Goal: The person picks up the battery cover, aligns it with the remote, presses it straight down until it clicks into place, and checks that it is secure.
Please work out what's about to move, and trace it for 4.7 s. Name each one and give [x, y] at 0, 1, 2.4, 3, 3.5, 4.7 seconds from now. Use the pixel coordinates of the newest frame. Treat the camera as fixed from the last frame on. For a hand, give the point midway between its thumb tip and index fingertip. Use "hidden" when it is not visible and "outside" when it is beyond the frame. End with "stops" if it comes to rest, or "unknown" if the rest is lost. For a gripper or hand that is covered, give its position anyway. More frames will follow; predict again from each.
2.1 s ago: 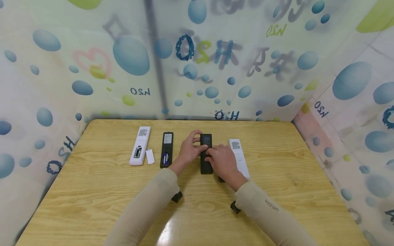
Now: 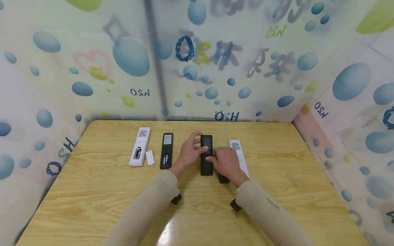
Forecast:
black remote with green batteries: [206, 154] [208, 156] [207, 163] [208, 163] [210, 168] [210, 168]
left hand: [202, 140] [201, 140] [201, 149] [200, 149] [177, 137] [164, 144]
right hand: [207, 159] [206, 160] [219, 156] [217, 156] [202, 159] [174, 170]

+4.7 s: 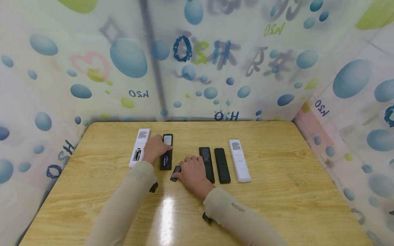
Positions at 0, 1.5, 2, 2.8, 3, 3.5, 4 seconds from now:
black remote with white label: [166, 152] [171, 148] [185, 152] [191, 152] stops
black battery cover: [175, 174] [178, 171] [195, 167] [197, 165] [192, 166] stops
left hand: [163, 144] [166, 136] [181, 141] [187, 142] stops
right hand: [173, 171] [174, 166] [190, 161] [192, 159] [187, 159] stops

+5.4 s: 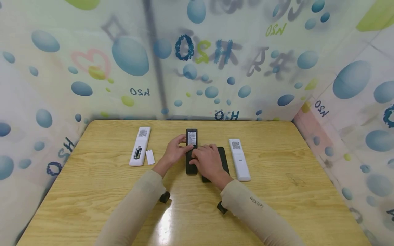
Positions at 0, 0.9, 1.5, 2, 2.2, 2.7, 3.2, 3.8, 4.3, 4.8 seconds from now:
black remote with white label: [191, 152] [192, 151] [192, 151] [193, 152] [193, 152] [192, 153] [192, 154] [189, 158] stops
left hand: [189, 140] [188, 141] [189, 141] [190, 141] [190, 141] [188, 142] [187, 142] [185, 146] [185, 149] [184, 149]
right hand: [188, 160] [193, 155] [193, 158] [193, 159] [193, 159] [193, 160] [193, 158] [208, 151] [211, 153] [210, 155]

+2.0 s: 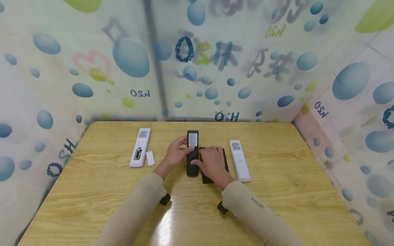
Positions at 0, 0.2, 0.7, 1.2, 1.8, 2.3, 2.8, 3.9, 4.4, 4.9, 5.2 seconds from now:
left hand: [190, 142] [190, 142] [188, 143] [188, 143] [185, 147] [185, 150] [184, 150] [165, 141] [134, 138] [132, 140] [135, 140]
right hand: [193, 160] [193, 160] [193, 161] [193, 159] [208, 152] [211, 153] [210, 156] [193, 158] [166, 160] [149, 155] [146, 154]

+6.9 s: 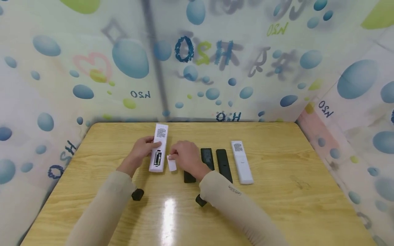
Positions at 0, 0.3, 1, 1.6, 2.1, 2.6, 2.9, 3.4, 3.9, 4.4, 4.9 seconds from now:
white remote: [159, 148] [165, 151] [170, 153] stops
white battery cover: [172, 163] [179, 164] [183, 164] [171, 167] stops
left hand: [155, 139] [161, 143] [166, 144] [167, 143] stops
right hand: [167, 157] [173, 158] [178, 159] [167, 161] [167, 160] [168, 162] [168, 162] [169, 158] [174, 156] stops

